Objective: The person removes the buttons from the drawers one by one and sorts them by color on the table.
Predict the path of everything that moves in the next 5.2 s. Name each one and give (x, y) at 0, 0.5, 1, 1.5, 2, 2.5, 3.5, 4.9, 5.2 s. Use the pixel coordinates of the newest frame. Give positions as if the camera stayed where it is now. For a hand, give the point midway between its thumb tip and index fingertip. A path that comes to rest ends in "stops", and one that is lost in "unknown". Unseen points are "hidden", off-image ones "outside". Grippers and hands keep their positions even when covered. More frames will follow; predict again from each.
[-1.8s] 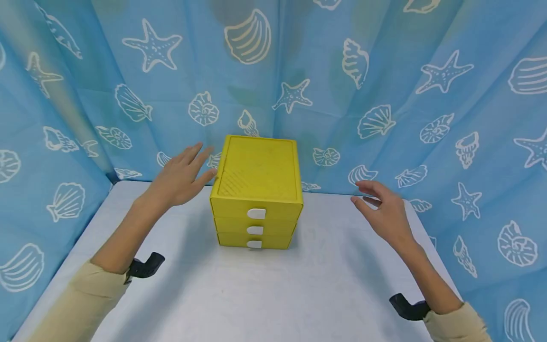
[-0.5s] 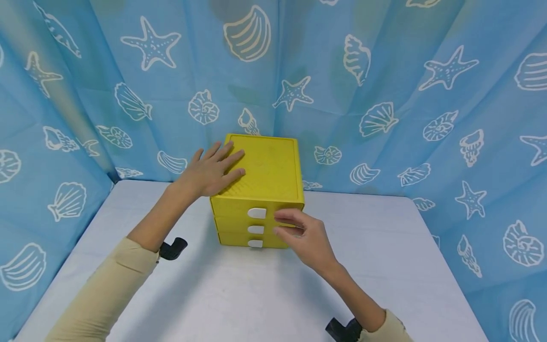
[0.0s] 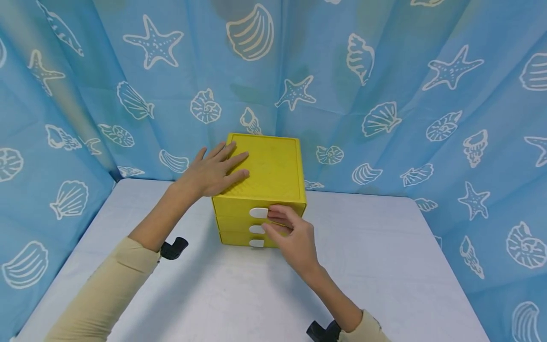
yellow drawer with white handle: (259, 210) (258, 209) (257, 214) (257, 225) (256, 233) (256, 237) stops
green button with white base: hidden hidden hidden (289, 224) (289, 224) (289, 224) (289, 224) (289, 224) (287, 236)
right hand: (270, 216) (267, 212) (267, 219) (268, 236) (269, 251) (269, 261) (294, 246) (281, 233) (280, 236)

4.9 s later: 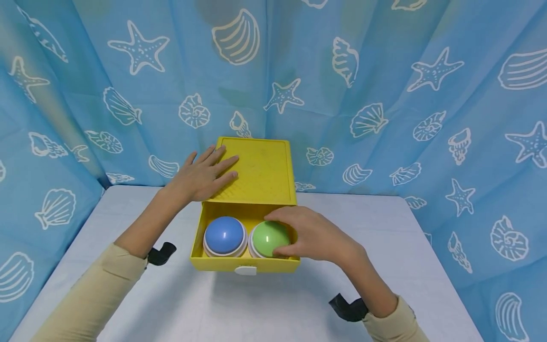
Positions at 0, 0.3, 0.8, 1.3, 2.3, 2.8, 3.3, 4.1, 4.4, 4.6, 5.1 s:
green button with white base: (270, 239) (270, 239) (271, 236) (274, 226) (325, 201) (329, 204) (329, 208) stops
right hand: (272, 235) (271, 238) (272, 235) (278, 222) (328, 198) (330, 200) (330, 203) stops

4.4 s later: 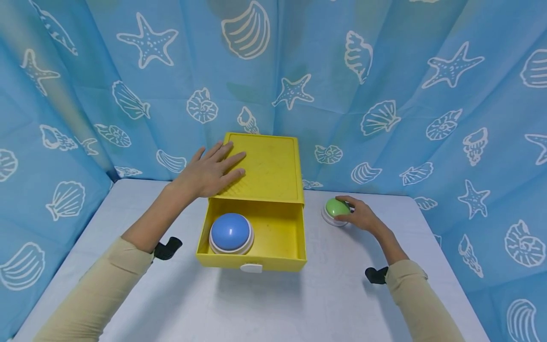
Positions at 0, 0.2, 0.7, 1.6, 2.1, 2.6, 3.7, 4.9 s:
blue button with white base: (231, 233) (231, 233) (231, 233) (231, 233) (231, 233) (231, 233) (230, 233) (267, 215)
right hand: (336, 206) (336, 206) (336, 204) (324, 203) (288, 212) (252, 223) (237, 231) (272, 213)

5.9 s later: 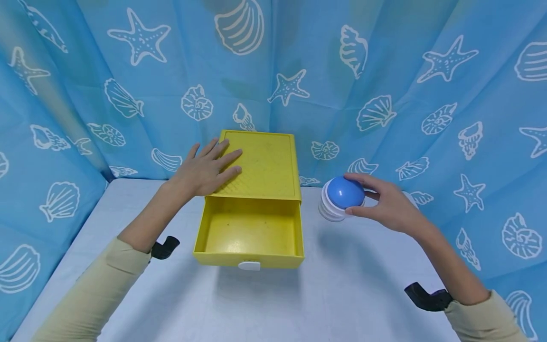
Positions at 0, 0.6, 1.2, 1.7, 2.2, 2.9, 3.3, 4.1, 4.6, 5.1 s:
blue button with white base: (343, 196) (346, 210) (340, 224) (339, 230) stops
right hand: (346, 193) (348, 207) (342, 220) (341, 225) (340, 228) (340, 230) (341, 225) (325, 228) (299, 260) (276, 276)

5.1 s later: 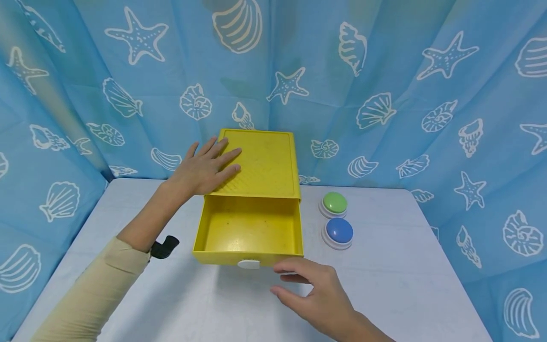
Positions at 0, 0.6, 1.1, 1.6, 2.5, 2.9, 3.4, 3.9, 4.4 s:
yellow drawer with white handle: (250, 233) (249, 234) (250, 228) (251, 220) (252, 209) stops
right hand: (275, 275) (262, 265) (261, 253) (262, 236) (263, 212) (263, 209) (263, 208) (262, 213) (262, 229)

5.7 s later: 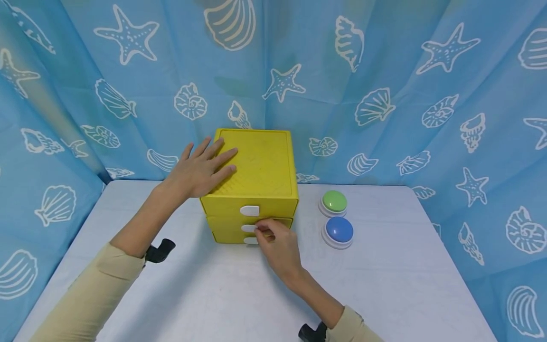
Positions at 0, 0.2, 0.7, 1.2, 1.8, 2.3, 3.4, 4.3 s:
yellow drawer with white handle: (249, 226) (249, 228) (248, 233) (247, 243) (247, 251) stops
right hand: (261, 227) (260, 229) (259, 241) (259, 260) (258, 276) (259, 280) (274, 247) (270, 249)

